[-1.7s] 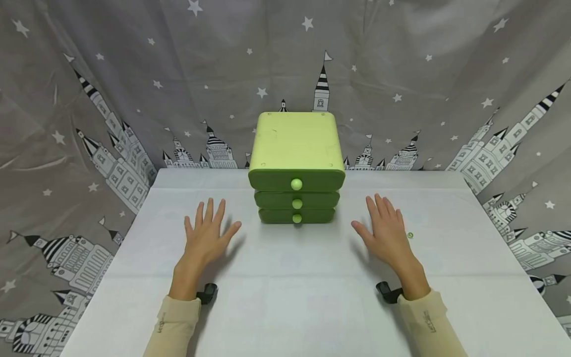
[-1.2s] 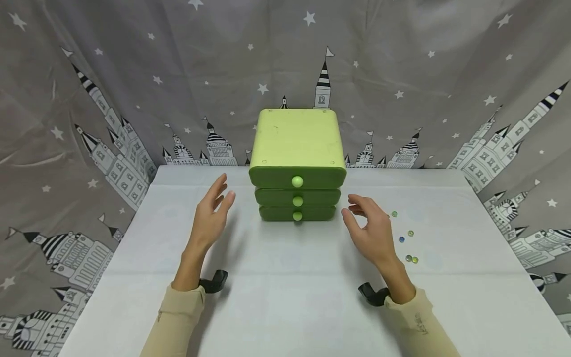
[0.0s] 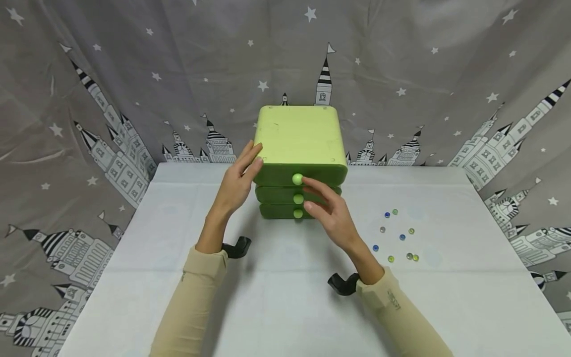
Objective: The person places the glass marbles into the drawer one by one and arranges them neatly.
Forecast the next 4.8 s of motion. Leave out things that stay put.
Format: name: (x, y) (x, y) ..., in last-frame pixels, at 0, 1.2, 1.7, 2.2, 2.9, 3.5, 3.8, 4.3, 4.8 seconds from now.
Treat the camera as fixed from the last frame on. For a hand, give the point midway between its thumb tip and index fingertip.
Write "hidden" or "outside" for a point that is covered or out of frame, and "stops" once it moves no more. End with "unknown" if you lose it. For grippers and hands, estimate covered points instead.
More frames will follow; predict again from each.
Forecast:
green top drawer with round knob: (298, 175) (298, 175) (298, 176) (297, 185) (297, 191) stops
right hand: (293, 191) (289, 184) (289, 186) (290, 201) (290, 214) (290, 223) (292, 224) (313, 234) (355, 238)

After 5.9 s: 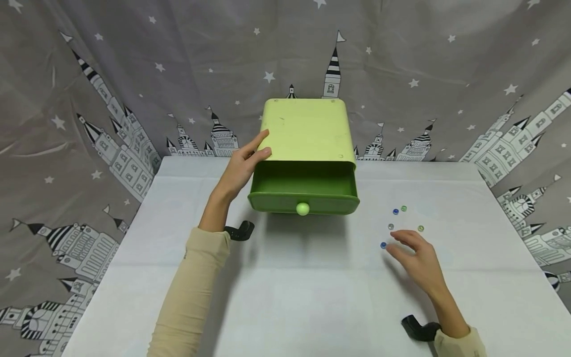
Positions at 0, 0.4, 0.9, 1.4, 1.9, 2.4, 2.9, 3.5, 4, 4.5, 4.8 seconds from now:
blue glass marble: (383, 245) (383, 245) (383, 245) (383, 244) (383, 244) (382, 244) (382, 242) (385, 242) (385, 241) (388, 234) (391, 228)

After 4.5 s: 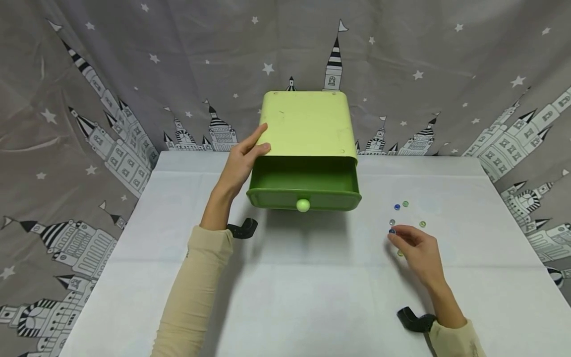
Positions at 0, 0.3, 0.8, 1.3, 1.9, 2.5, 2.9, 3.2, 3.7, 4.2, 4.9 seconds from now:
blue glass marble: (392, 231) (395, 225) (389, 209) (378, 191) (349, 169) (335, 167) (333, 168) hidden hidden hidden hidden
right hand: (379, 232) (381, 226) (377, 211) (365, 191) (339, 172) (323, 168) (321, 169) (321, 167) (323, 168) (325, 175) (339, 182)

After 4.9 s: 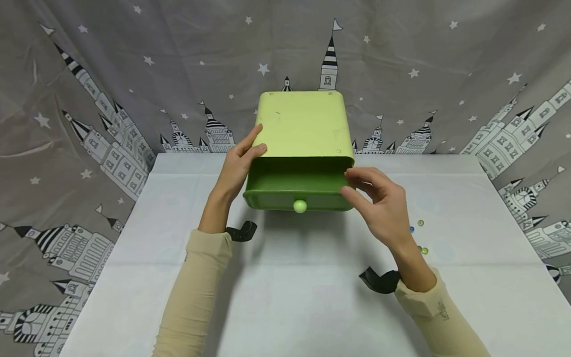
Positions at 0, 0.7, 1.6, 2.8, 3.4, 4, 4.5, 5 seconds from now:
right hand: (334, 183) (364, 187) (388, 201) (382, 216) (382, 217) (383, 218) stops

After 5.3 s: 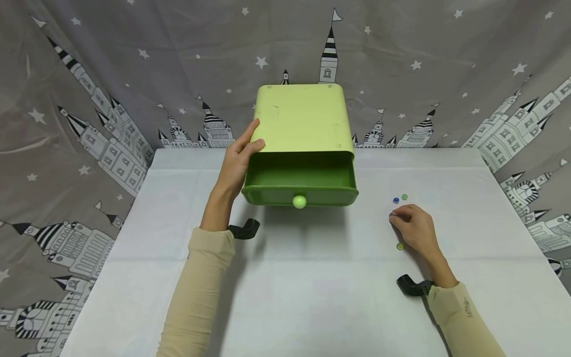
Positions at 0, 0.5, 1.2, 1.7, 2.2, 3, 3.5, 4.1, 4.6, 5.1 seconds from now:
clear glass marble: (392, 213) (394, 211) (396, 209) (397, 202) (396, 195) (364, 171) (344, 165) (324, 164) hidden hidden
right hand: (382, 216) (384, 212) (384, 211) (384, 204) (383, 195) (353, 173) (332, 170) (312, 167) (309, 166) (314, 169)

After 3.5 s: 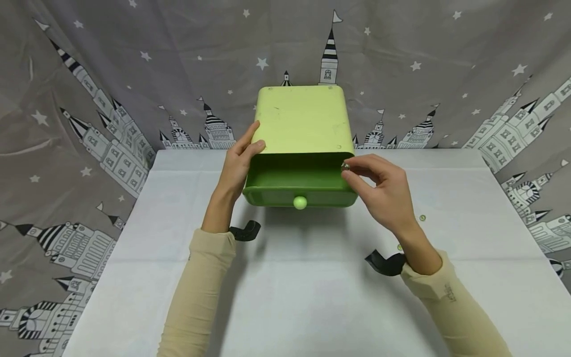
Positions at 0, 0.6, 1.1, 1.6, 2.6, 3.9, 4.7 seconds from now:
clear glass marble: (344, 167) (324, 165) hidden hidden hidden hidden hidden
right hand: (333, 171) (313, 169) (309, 168) (315, 170) (345, 183) (395, 231) (394, 240)

